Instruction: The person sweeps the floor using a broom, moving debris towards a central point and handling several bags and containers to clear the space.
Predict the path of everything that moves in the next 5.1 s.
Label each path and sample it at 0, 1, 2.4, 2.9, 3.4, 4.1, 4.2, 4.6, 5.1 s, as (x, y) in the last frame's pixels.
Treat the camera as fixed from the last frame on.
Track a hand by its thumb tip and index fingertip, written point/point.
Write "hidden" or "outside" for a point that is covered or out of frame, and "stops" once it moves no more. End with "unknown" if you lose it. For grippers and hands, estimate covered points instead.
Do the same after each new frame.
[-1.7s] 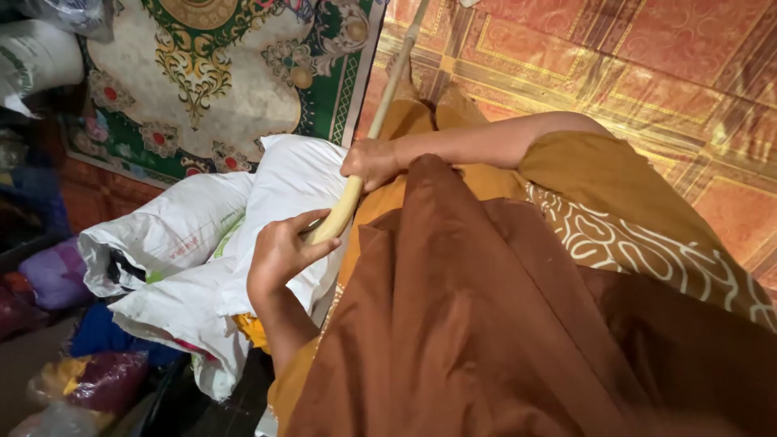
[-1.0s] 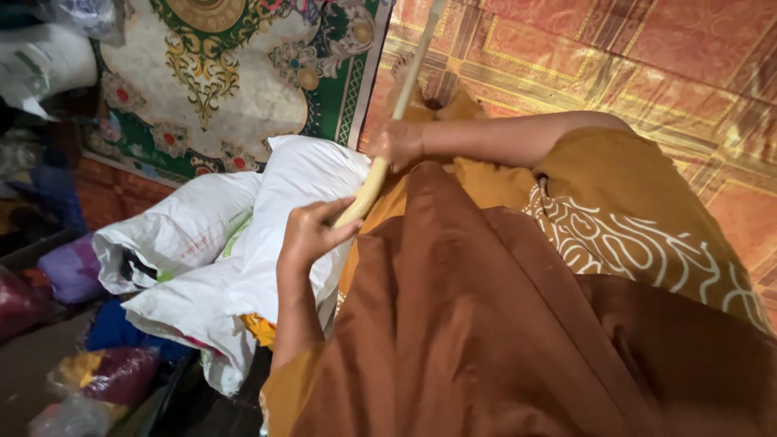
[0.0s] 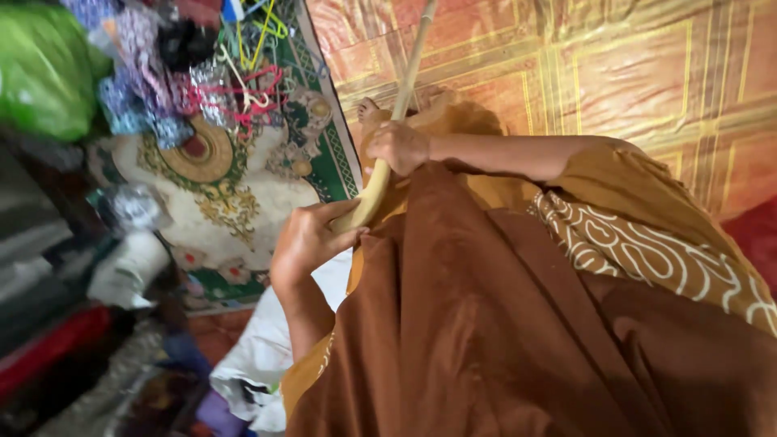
broom with pale yellow handle: (402, 103) (415, 38) outside outside outside outside outside outside outside
left hand: (363, 231)/(353, 199) (319, 133)/(321, 102) outside outside outside outside outside outside outside
right hand: (370, 172)/(383, 161) (361, 110)/(365, 90) outside outside outside outside outside outside outside

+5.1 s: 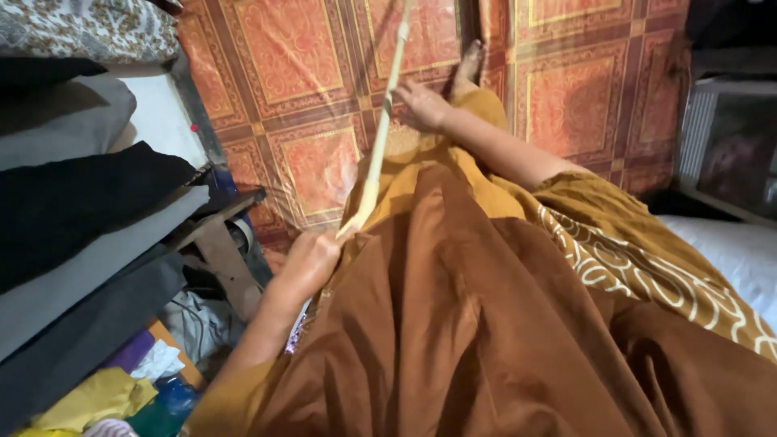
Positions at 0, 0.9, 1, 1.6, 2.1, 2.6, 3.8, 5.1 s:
broom with pale yellow handle: (387, 107) (440, 8) outside outside outside outside (492, 37) (453, 143)
left hand: (331, 245)/(349, 226) (431, 92)/(431, 77) (444, 72)/(442, 51) (502, 10)/outside (499, 11)/outside outside (469, 162)/(477, 110) (402, 270)/(420, 214)
right hand: (399, 116)/(392, 93) (436, 71)/(430, 71) (445, 67)/(433, 74) outside outside outside (471, 70)/(466, 88) (418, 178)/(418, 167)

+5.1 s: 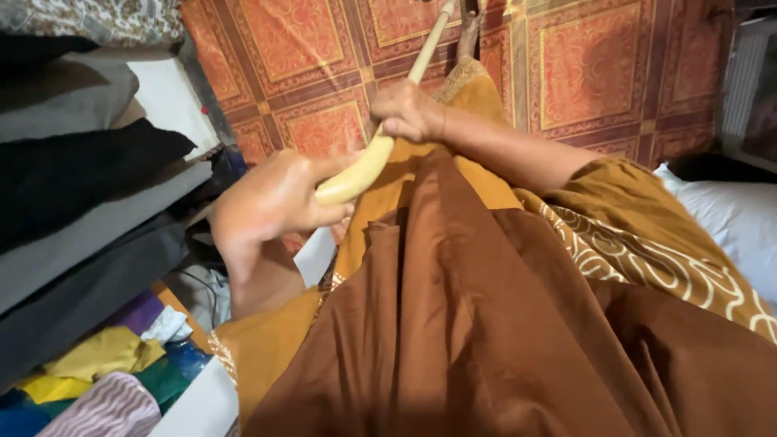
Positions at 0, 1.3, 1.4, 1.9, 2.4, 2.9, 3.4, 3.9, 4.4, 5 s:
broom with pale yellow handle: (413, 80) (345, 193) (340, 184) (464, 94) (526, 86) (546, 51) outside outside outside outside
left hand: (348, 212)/(371, 154) (254, 370)/(253, 284) (266, 380)/(254, 296) (460, 195)/(456, 147) (541, 179)/(538, 132) (560, 170)/(552, 121) (576, 51)/outside outside outside outside
right hand: (387, 128)/(392, 119) (327, 166)/(347, 166) (315, 152)/(346, 155) (445, 40)/(444, 45) (493, 42)/(488, 43) (508, 73)/(511, 56) outside outside outside outside

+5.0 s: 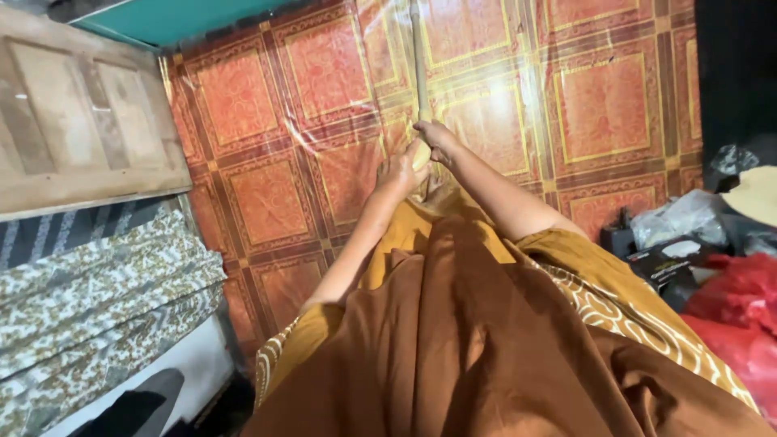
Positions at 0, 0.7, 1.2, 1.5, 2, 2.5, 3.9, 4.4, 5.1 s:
broom with pale yellow handle: (420, 75) outside outside outside outside outside outside outside outside
left hand: (430, 166)/(417, 136) (409, 26)/outside (386, 13)/outside (377, 1)/outside (407, 52)/(415, 24) outside (455, 47)/(449, 16) (443, 64)/(445, 26) (445, 44)/(446, 12)
right hand: (415, 123)/(412, 126) outside outside/(384, 4) outside (423, 23)/(419, 26) outside (457, 11)/(460, 8) (449, 31)/(456, 24) outside

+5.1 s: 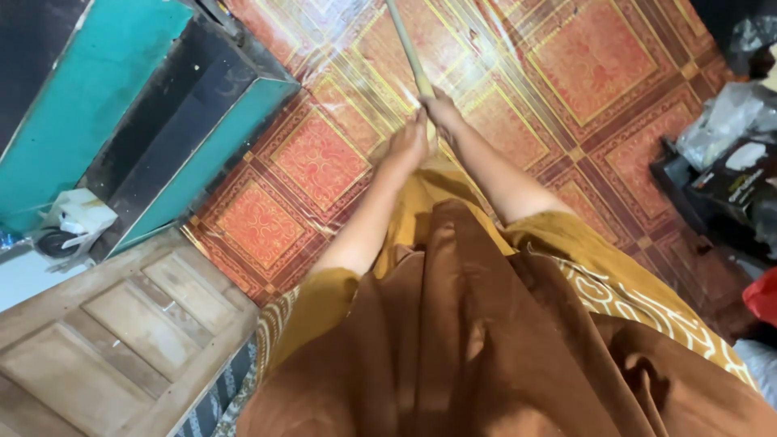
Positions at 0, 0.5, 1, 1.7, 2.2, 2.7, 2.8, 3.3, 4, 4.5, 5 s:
broom with pale yellow handle: (414, 63) (476, 164) (509, 236) (527, 300) (538, 205) (582, 129) (584, 129) (574, 127) (608, 82) (635, 95) (641, 101)
left hand: (434, 134)/(419, 106) (492, 250)/(483, 217) (522, 330)/(525, 318) (512, 393)/(519, 378) (523, 277)/(523, 246) (566, 182)/(560, 148) (569, 184)/(566, 150) (550, 223)/(547, 193) (604, 198)/(585, 186) (629, 174)/(608, 179) (593, 178)/(606, 150)
right hand: (417, 93)/(417, 78) (480, 201)/(481, 183) (500, 250)/(499, 236) (511, 323)/(513, 305) (520, 228)/(522, 216) (577, 132)/(578, 119) (579, 138)/(579, 128) (560, 173)/(551, 180) (570, 155)/(560, 163) (595, 152)/(588, 157) (620, 128)/(611, 134)

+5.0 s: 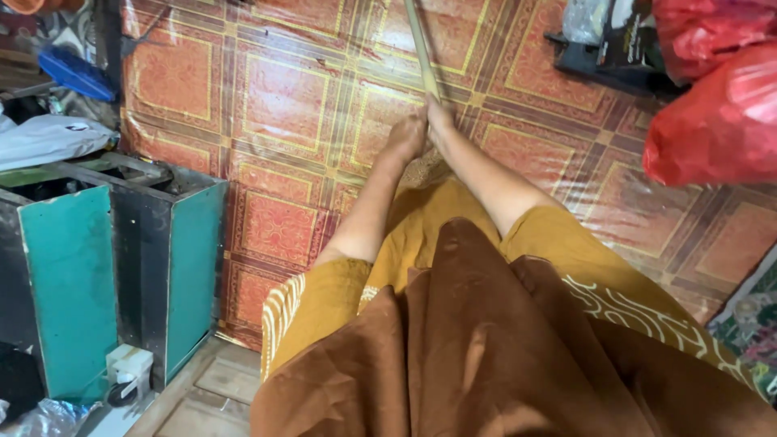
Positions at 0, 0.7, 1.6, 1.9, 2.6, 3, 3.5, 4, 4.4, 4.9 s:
broom with pale yellow handle: (422, 55) (478, 90) (503, 129) (489, 165) (467, 209) (465, 237) (476, 229) (516, 269) (530, 265) (531, 263)
left hand: (431, 142)/(427, 111) (464, 186)/(474, 158) (482, 183)/(491, 155) (473, 250)/(472, 224) (467, 313)/(462, 278) (479, 316)/(458, 280) (494, 265)/(474, 243) (573, 356)/(541, 323) (583, 333)/(543, 299) (581, 316)/(551, 295)
right hand: (428, 85)/(425, 95) (475, 138)/(470, 148) (486, 143)/(478, 152) (460, 209)/(458, 214) (444, 229)/(445, 231) (451, 234)/(453, 236) (443, 208)/(446, 213) (511, 274)/(510, 274) (510, 253)/(510, 259) (495, 232)/(496, 234)

